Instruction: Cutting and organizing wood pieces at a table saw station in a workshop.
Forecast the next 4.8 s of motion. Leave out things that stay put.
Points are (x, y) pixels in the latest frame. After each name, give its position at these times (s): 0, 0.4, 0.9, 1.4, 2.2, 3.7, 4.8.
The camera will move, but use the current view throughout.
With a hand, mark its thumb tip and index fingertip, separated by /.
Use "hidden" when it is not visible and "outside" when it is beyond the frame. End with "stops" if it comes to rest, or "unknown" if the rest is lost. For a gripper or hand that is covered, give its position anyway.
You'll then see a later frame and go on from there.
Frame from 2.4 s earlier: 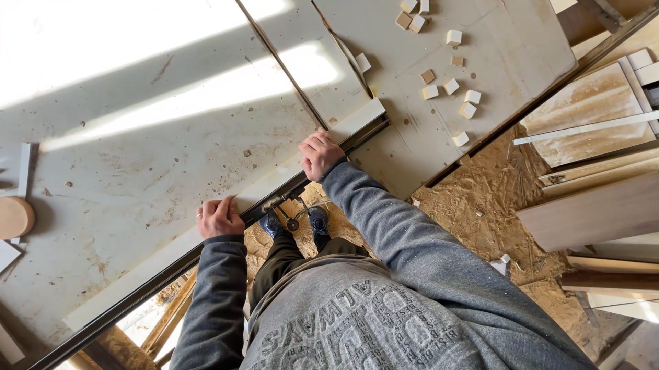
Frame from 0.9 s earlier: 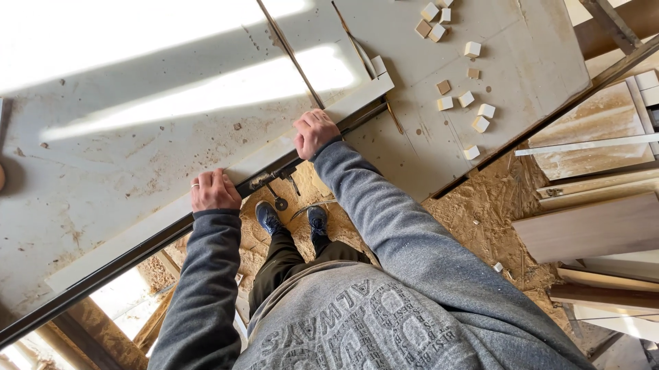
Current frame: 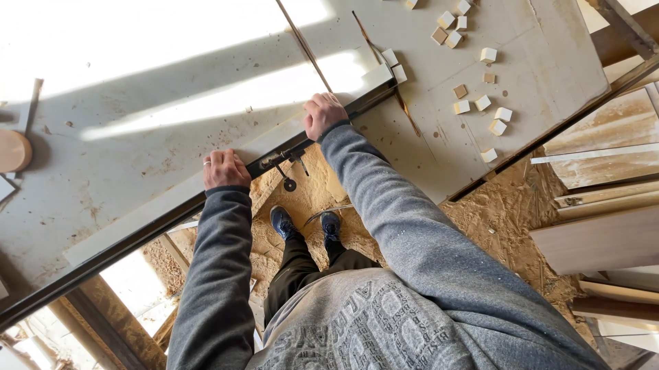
long white wood strip: (229, 164) (238, 196) (252, 204) (254, 205) (248, 184) (255, 201) (263, 201)
sliding saw table with black fence: (196, 87) (207, 116) (207, 130) (205, 131) (203, 105) (211, 124) (212, 128)
left hand: (231, 157)/(231, 155) (241, 192)/(240, 185) (249, 205)/(250, 191) (247, 204)/(244, 194) (243, 179)/(243, 176) (252, 199)/(253, 192) (260, 198)/(258, 191)
right hand: (311, 113)/(309, 111) (320, 148)/(316, 144) (321, 165)/(317, 158) (320, 165)/(317, 160) (321, 139)/(316, 136) (328, 162)/(323, 153) (332, 160)/(329, 157)

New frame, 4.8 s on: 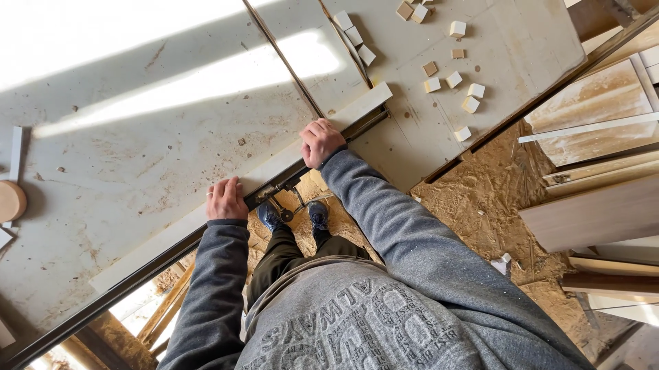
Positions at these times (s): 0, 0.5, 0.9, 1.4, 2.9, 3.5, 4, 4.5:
long white wood strip: (241, 187) (233, 167) (223, 152) (228, 156) (245, 186) (237, 154) (225, 135) (239, 159)
sliding saw table with black fence: (180, 115) (179, 96) (171, 80) (180, 84) (182, 118) (179, 85) (176, 65) (187, 89)
left hand: (239, 184)/(236, 178) (228, 162)/(228, 158) (222, 143)/(222, 142) (227, 149)/(227, 146) (238, 184)/(237, 179) (228, 150)/(227, 149) (220, 128)/(221, 127) (239, 155)/(234, 151)
right hand: (308, 140)/(304, 137) (301, 117)/(297, 115) (294, 98)/(289, 97) (299, 105)/(295, 104) (308, 140)/(305, 135) (302, 103)/(299, 105) (293, 80)/(295, 83) (305, 108)/(302, 108)

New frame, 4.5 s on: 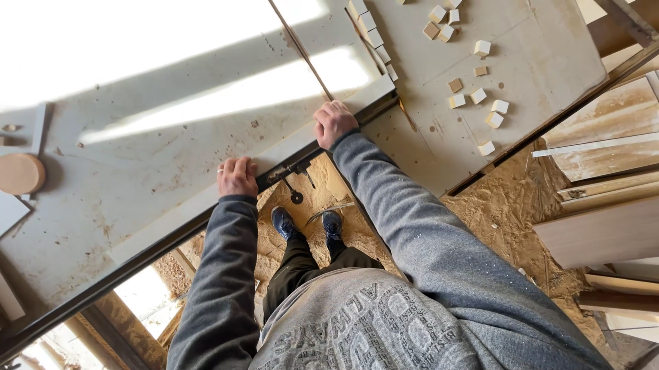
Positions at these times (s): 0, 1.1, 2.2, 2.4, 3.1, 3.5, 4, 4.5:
long white wood strip: (252, 169) (338, 173) (574, 264) (567, 237) (565, 188) (562, 164) (590, 53) (586, 113)
sliding saw table with black fence: (206, 98) (216, 146) stops
left hand: (252, 164)/(248, 159) (274, 182)/(273, 182) (316, 212)/(312, 207) (316, 213)/(312, 209) (309, 208)/(305, 205) (303, 210)/(298, 206) (302, 211)/(298, 207) (314, 203)/(309, 200)
right hand: (321, 120)/(318, 120) (376, 181)/(384, 138) (599, 273)/(607, 265) (592, 242)/(598, 237) (590, 185)/(591, 182) (603, 168)/(608, 165) (629, 34)/(643, 22) (638, 105)/(637, 103)

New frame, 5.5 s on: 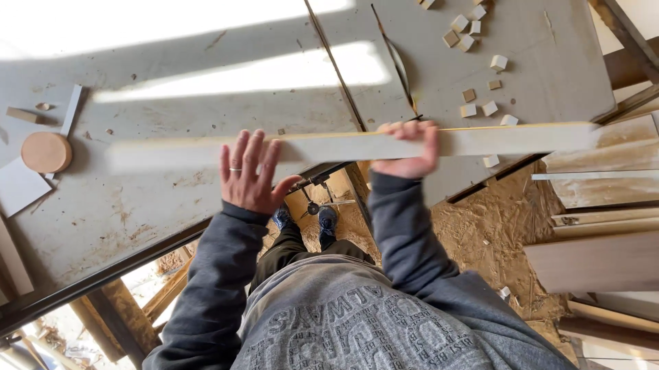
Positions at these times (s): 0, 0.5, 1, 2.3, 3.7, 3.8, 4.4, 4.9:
long white wood strip: (355, 146) (244, 166) (227, 187) (291, 194) (258, 134) (256, 127) (267, 154) (288, 180)
sliding saw table with black fence: (227, 103) (227, 103) (227, 103) (236, 128) (212, 61) (212, 54) (224, 76) (236, 107)
left hand: (299, 176)/(273, 140) (229, 186)/(203, 173) (220, 206)/(201, 188) (265, 204)/(266, 195) (236, 138)/(235, 135) (235, 133)/(234, 130) (244, 162)/(246, 156) (265, 189)/(266, 179)
right hand: (434, 126)/(424, 132) (300, 169)/(298, 171) (299, 168)/(312, 169) (330, 166)/(336, 161) (314, 98)/(314, 98) (311, 92)/(312, 92) (324, 120)/(324, 121) (333, 157)/(332, 150)

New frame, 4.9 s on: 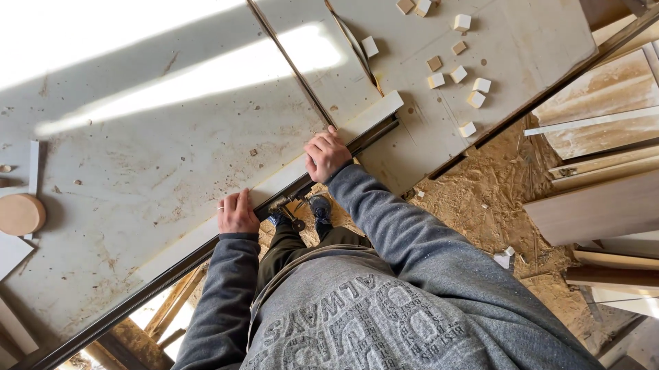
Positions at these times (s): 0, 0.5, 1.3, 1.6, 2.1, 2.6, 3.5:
long white wood strip: (269, 187) (264, 187) (244, 155) (230, 136) (236, 149) (256, 179) (262, 177)
sliding saw table with black fence: (191, 125) (184, 129) (168, 98) (164, 80) (172, 90) (183, 115) (178, 121)
left hand: (247, 200)/(247, 189) (241, 197)/(237, 192) (218, 164)/(219, 163) (210, 142)/(210, 142) (219, 152)/(218, 152) (237, 185)/(236, 182) (232, 194)/(234, 182)
right hand: (310, 156)/(308, 149) (303, 153)/(303, 147) (288, 115)/(286, 115) (277, 93)/(275, 92) (283, 106)/(284, 106) (305, 141)/(303, 138) (302, 142)/(303, 140)

